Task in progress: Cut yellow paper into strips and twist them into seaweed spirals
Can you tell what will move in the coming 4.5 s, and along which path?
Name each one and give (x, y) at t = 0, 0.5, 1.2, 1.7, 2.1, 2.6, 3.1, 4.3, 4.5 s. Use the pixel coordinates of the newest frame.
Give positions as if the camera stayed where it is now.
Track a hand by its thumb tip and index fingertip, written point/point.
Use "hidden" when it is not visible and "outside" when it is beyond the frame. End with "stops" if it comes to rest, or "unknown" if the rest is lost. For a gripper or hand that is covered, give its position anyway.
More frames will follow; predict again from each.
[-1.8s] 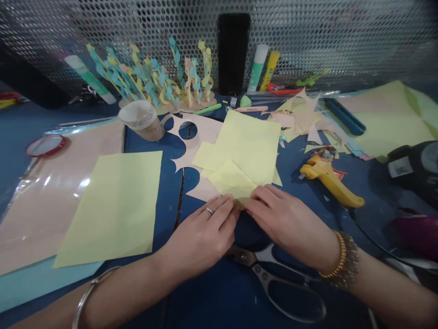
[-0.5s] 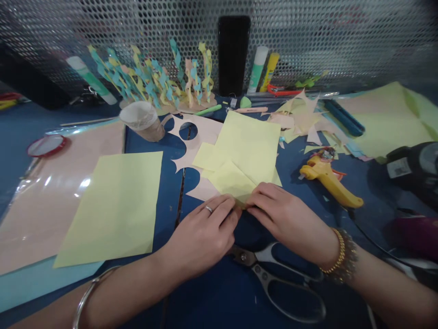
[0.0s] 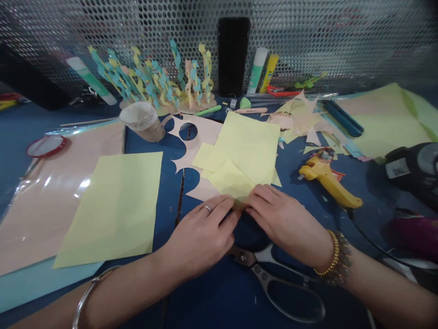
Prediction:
left hand: (231, 227)/(241, 209) (233, 215)/(234, 211) (230, 219)/(237, 211) (235, 214)/(234, 210) (234, 213)/(234, 210) (234, 213)/(234, 211) (234, 212)/(235, 210) (227, 225)/(237, 215) (228, 225)/(237, 215)

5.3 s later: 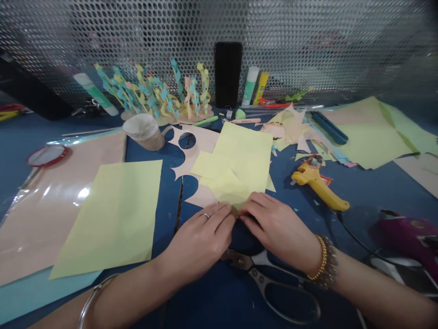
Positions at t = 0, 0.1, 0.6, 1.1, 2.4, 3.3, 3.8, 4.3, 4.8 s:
left hand: (229, 229)/(235, 220) (230, 230)/(236, 221) (229, 226)/(236, 219) (231, 220)/(232, 216) (228, 226)/(237, 216) stops

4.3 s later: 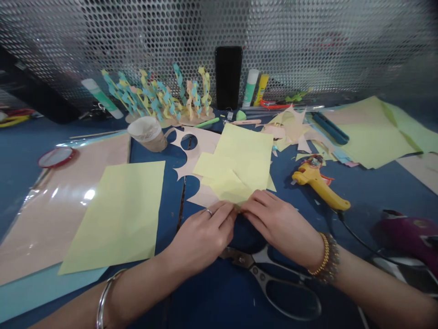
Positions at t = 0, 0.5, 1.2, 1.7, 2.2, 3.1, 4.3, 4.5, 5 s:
left hand: (231, 225)/(237, 215) (231, 227)/(238, 214) (230, 226)/(238, 211) (228, 226)/(238, 211) (227, 225)/(237, 207) (229, 227)/(238, 205) (230, 228)/(235, 217) (229, 227)/(231, 219) (230, 227)/(232, 220)
right hand: (247, 213)/(245, 216) (247, 212)/(244, 214) (246, 211)/(243, 214) (246, 210)/(244, 212) (247, 211)/(243, 212) (251, 217)/(244, 212) (248, 221)/(240, 213) (248, 218)/(241, 213) (246, 216)/(237, 205)

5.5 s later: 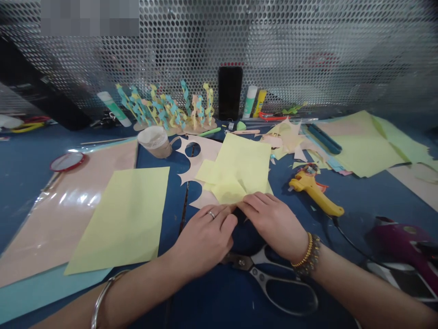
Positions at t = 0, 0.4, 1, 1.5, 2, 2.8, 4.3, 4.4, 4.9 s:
small yellow paper square: (229, 192) (231, 199) (232, 201) (232, 200) (232, 198) (230, 195) (227, 195) (227, 197) (231, 198)
left hand: (229, 227)/(234, 222) (231, 234)/(235, 231) (229, 232)/(234, 227) (219, 224)/(230, 215) (225, 229)/(232, 218) (220, 223)/(228, 211) (225, 216)/(224, 214) stops
right hand: (245, 216)/(240, 208) (246, 220)/(242, 218) (249, 221)/(242, 218) (247, 224)/(238, 218) (247, 222)/(238, 214) (244, 220)/(233, 207) (242, 218)/(232, 208) (243, 216)/(233, 207) (246, 216)/(235, 208)

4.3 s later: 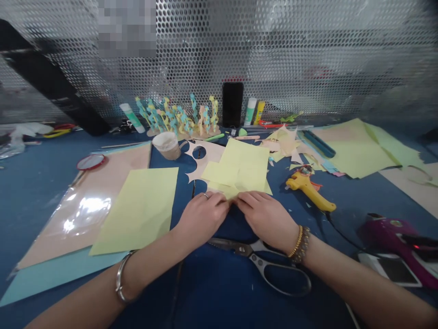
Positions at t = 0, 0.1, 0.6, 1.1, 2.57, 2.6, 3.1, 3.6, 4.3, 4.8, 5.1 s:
small yellow paper square: (230, 191) (230, 193) (233, 193) (233, 193) (230, 190) (230, 189) (229, 191) (230, 195) (231, 199) (232, 204) (232, 203)
left hand: (227, 208)/(227, 208) (228, 208)/(226, 208) (228, 208)/(227, 208) (228, 210)/(227, 205) (224, 207)/(230, 201) (223, 205)/(230, 198) (225, 196)/(226, 185) (222, 197)/(227, 188) (221, 198)/(228, 189) (221, 200)/(227, 200) (221, 198)/(227, 197)
right hand: (242, 211)/(234, 202) (244, 209)/(235, 201) (246, 209)/(237, 203) (247, 208)/(238, 201) (244, 208)/(233, 199) (244, 208)/(233, 199) (244, 208)/(233, 199) (245, 208)/(235, 203) (244, 212)/(238, 208) (246, 216)/(240, 218) (246, 217)/(238, 218)

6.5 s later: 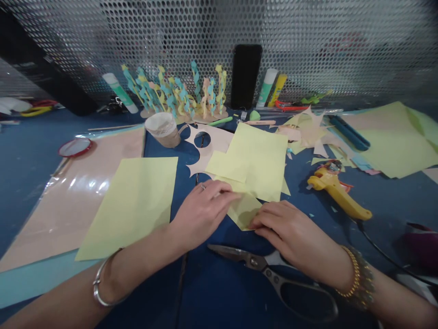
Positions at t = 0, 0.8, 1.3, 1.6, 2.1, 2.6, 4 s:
left hand: (232, 204)/(240, 200) (244, 242)/(254, 223) (244, 238)/(243, 218) (238, 233)/(239, 219) (236, 234)/(243, 226) (238, 239)/(245, 236) (248, 236)/(247, 233)
right hand: (258, 226)/(252, 232) (262, 224)/(246, 206) (259, 227)/(253, 232) (259, 227)/(253, 232) (261, 230)/(254, 237) (262, 230)/(260, 237) (262, 230)/(264, 238)

